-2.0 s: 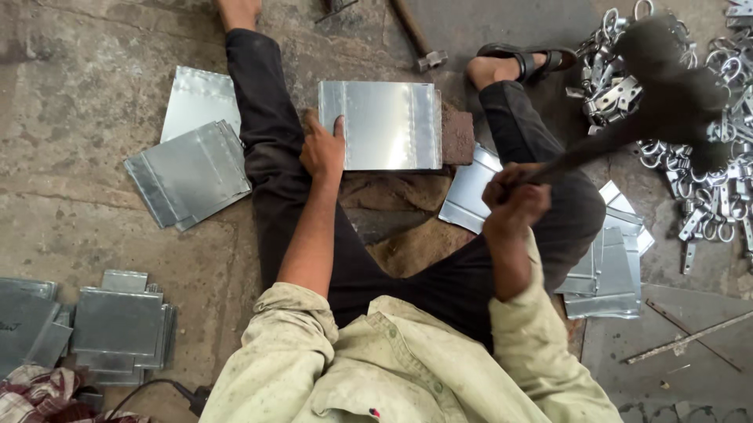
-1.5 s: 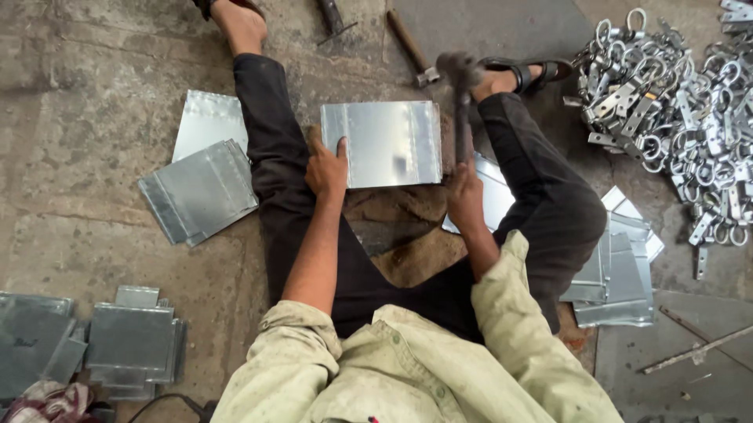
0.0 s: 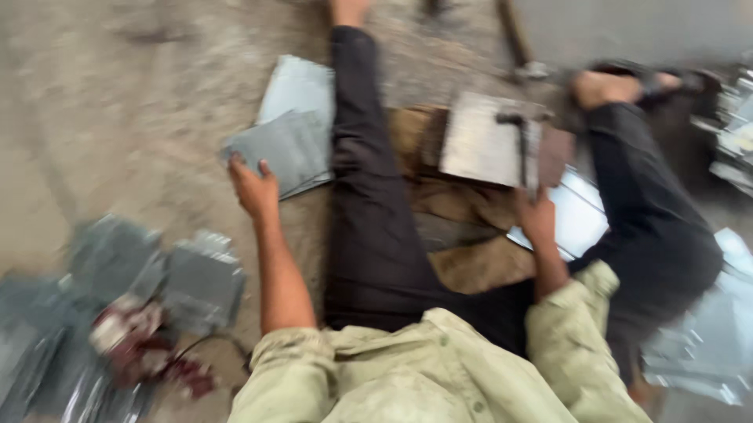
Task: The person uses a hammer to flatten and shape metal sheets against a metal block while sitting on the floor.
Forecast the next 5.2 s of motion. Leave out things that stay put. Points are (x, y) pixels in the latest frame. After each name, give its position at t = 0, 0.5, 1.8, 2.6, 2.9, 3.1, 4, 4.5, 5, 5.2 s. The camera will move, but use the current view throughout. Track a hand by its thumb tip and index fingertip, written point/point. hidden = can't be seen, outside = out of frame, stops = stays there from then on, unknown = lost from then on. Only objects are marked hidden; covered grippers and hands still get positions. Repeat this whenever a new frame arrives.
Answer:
metal-handled ball-peen hammer: (526, 153) (547, 162) (547, 162) (547, 162) (547, 162) (547, 162) (512, 173) (523, 155) (530, 152) (536, 152)
creased shiny metal sheet: (278, 156) (333, 154) stops
creased shiny metal sheet: (571, 217) (571, 217) (586, 228) (583, 120) (477, 162) (458, 156) (452, 161) (463, 150) stops
left hand: (264, 161)/(237, 151) (436, 150)/(427, 139) (437, 163)/(429, 153) (414, 133)/(434, 140) (396, 123)/(416, 127) (396, 140)/(398, 128) (409, 152)/(405, 131) (420, 134)/(415, 114) (431, 131)/(418, 97) (426, 134)/(414, 107)
right hand: (518, 187)/(533, 188) (573, 193)/(572, 200) (555, 197)/(580, 188) (553, 160)/(558, 128) (468, 209)/(444, 190) (464, 198)/(466, 167) (513, 184)/(524, 201) (521, 166)/(528, 189) (520, 166)/(522, 182) (529, 164)/(522, 176)

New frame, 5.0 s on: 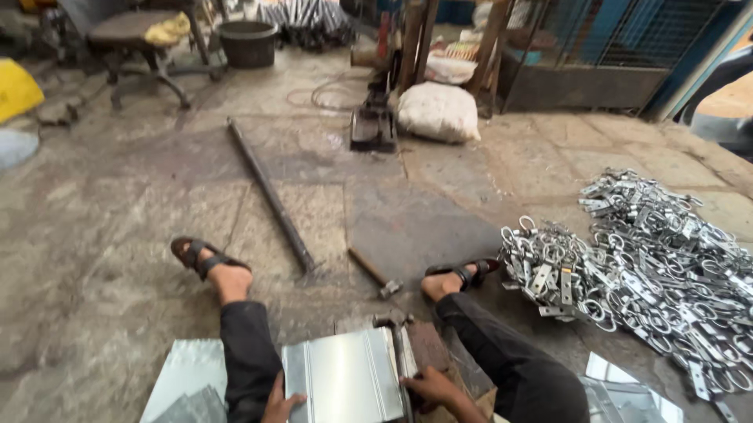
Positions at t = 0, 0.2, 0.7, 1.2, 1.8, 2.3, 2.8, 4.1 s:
metal-handled ball-peen hammer: (402, 362) (407, 359) (405, 334) (412, 350) (413, 350) (421, 351) (418, 344) (422, 317)
creased shiny metal sheet: (342, 378) (344, 383) (346, 372) (342, 351) (336, 349) (346, 347) (343, 343) (362, 332)
left hand: (311, 384)/(291, 359) (306, 389)/(290, 369) (309, 368)/(288, 361) (291, 361)/(286, 355) (287, 357)/(281, 350) (297, 358)/(291, 350) (295, 355)/(290, 345) (311, 345)/(303, 340)
right hand: (399, 378)/(410, 392) (405, 372)/(408, 386) (411, 374)/(409, 359) (414, 382)/(416, 377) (410, 379)/(414, 368) (416, 374)/(419, 373) (415, 365)/(415, 363) (394, 343)/(397, 348)

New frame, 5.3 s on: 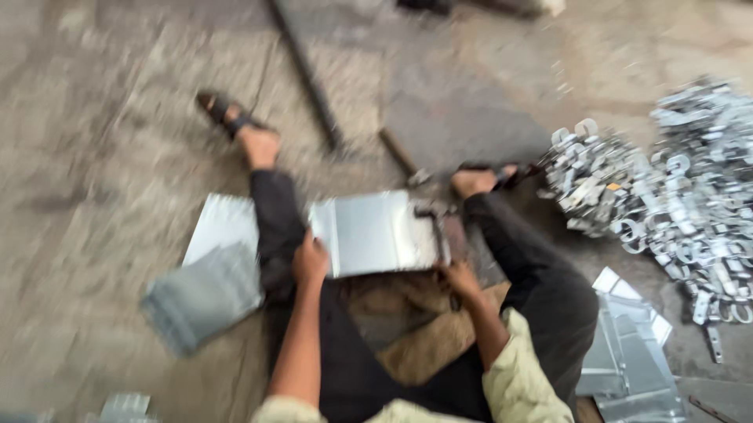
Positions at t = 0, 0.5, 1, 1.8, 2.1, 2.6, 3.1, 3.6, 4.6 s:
metal-handled ball-peen hammer: (444, 244) (450, 238) (443, 253) (653, 356) (447, 240) (433, 258) (441, 267) (435, 278) (472, 243)
creased shiny metal sheet: (364, 234) (368, 226) (370, 218) (370, 212) (365, 212) (369, 216) (365, 234) (363, 243) (369, 249)
left hand: (320, 238)/(315, 228) (322, 229)/(316, 219) (320, 209)/(317, 212) (322, 201)/(319, 199) (319, 199)/(315, 201) (322, 206)/(317, 204) (318, 228)/(313, 227) (316, 245)/(312, 244) (322, 246)/(320, 243)
right hand: (437, 263)/(437, 271) (440, 258)/(443, 254) (442, 276)/(445, 282) (563, 322)/(525, 286) (463, 276)/(459, 298) (452, 278)/(447, 288) (447, 287)/(445, 305) (441, 295)/(437, 312) (478, 281)/(465, 294)

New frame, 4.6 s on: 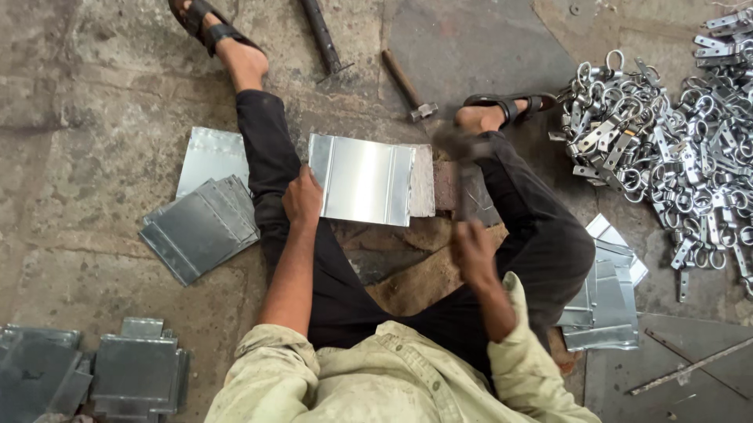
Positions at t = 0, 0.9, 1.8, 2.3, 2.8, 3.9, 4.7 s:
metal-handled ball-peen hammer: (467, 188) (680, 290) (427, 199) (499, 184) (502, 170) (449, 201) (470, 166)
right hand: (468, 227)/(454, 236) (583, 264)/(548, 234) (446, 220)/(444, 228) (465, 217)/(457, 220) (470, 210)/(460, 222) (445, 222)/(441, 236) (478, 219)/(472, 237)

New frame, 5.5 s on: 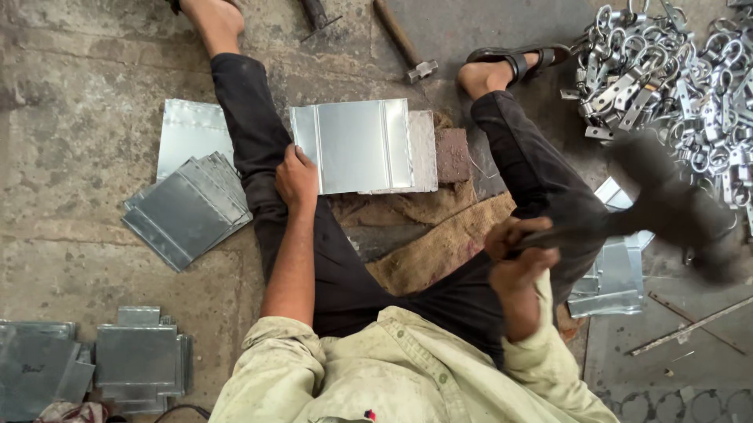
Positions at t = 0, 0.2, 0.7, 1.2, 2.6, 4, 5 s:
metal-handled ball-peen hammer: (629, 221) (428, 197) (467, 190) (463, 216) (463, 198) (581, 131) (560, 225)
creased shiny metal sheet: (352, 147) (350, 145) (347, 146) (355, 156) (347, 128) (377, 112) (382, 105)
left hand: (299, 147)/(298, 145) (295, 148)/(294, 146) (295, 148)/(293, 145) (299, 157)/(298, 156) (327, 133)/(302, 138) (374, 125)/(336, 123) (380, 121)/(343, 121)
right hand: (541, 253)/(512, 232) (444, 227)/(442, 239) (459, 222)/(449, 235) (454, 250)/(448, 262) (466, 233)/(455, 248) (557, 212)/(535, 220) (521, 229)/(496, 231)

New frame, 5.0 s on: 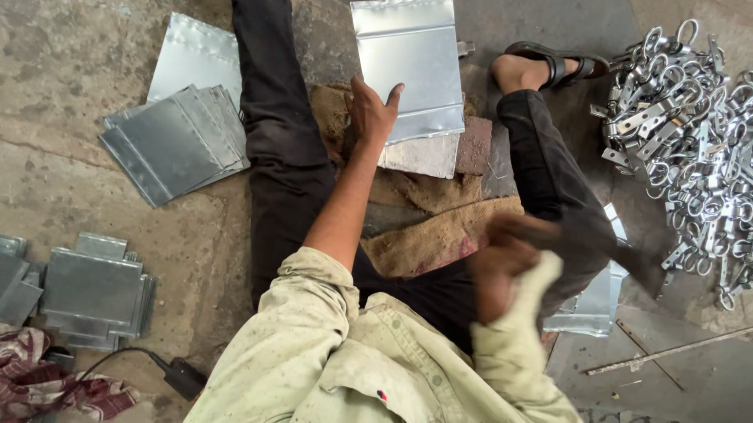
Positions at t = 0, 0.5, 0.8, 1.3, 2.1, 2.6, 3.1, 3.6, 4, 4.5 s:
metal-handled ball-peen hammer: (571, 241) (706, 295) (446, 162) (503, 234) (465, 185) (464, 176) (458, 188) (555, 240) (699, 207) (613, 144)
creased shiny metal sheet: (408, 71) (411, 69) (409, 60) (408, 70) (392, 118) (390, 108) (384, 113) stops
left hand: (402, 87)/(362, 76) (403, 83)/(363, 71) (401, 82)/(359, 68) (398, 83)/(360, 72) (389, 181)/(361, 166) (362, 110)/(323, 88) (363, 118)/(323, 109) stops
right hand: (532, 236)/(504, 232) (686, 291)/(643, 247) (455, 208)/(446, 224) (488, 224)/(470, 219) (458, 227)/(459, 221) (452, 212)/(449, 219) (457, 221)/(451, 228) (528, 239)/(505, 235) (601, 247)/(564, 249) (574, 209)/(544, 211)

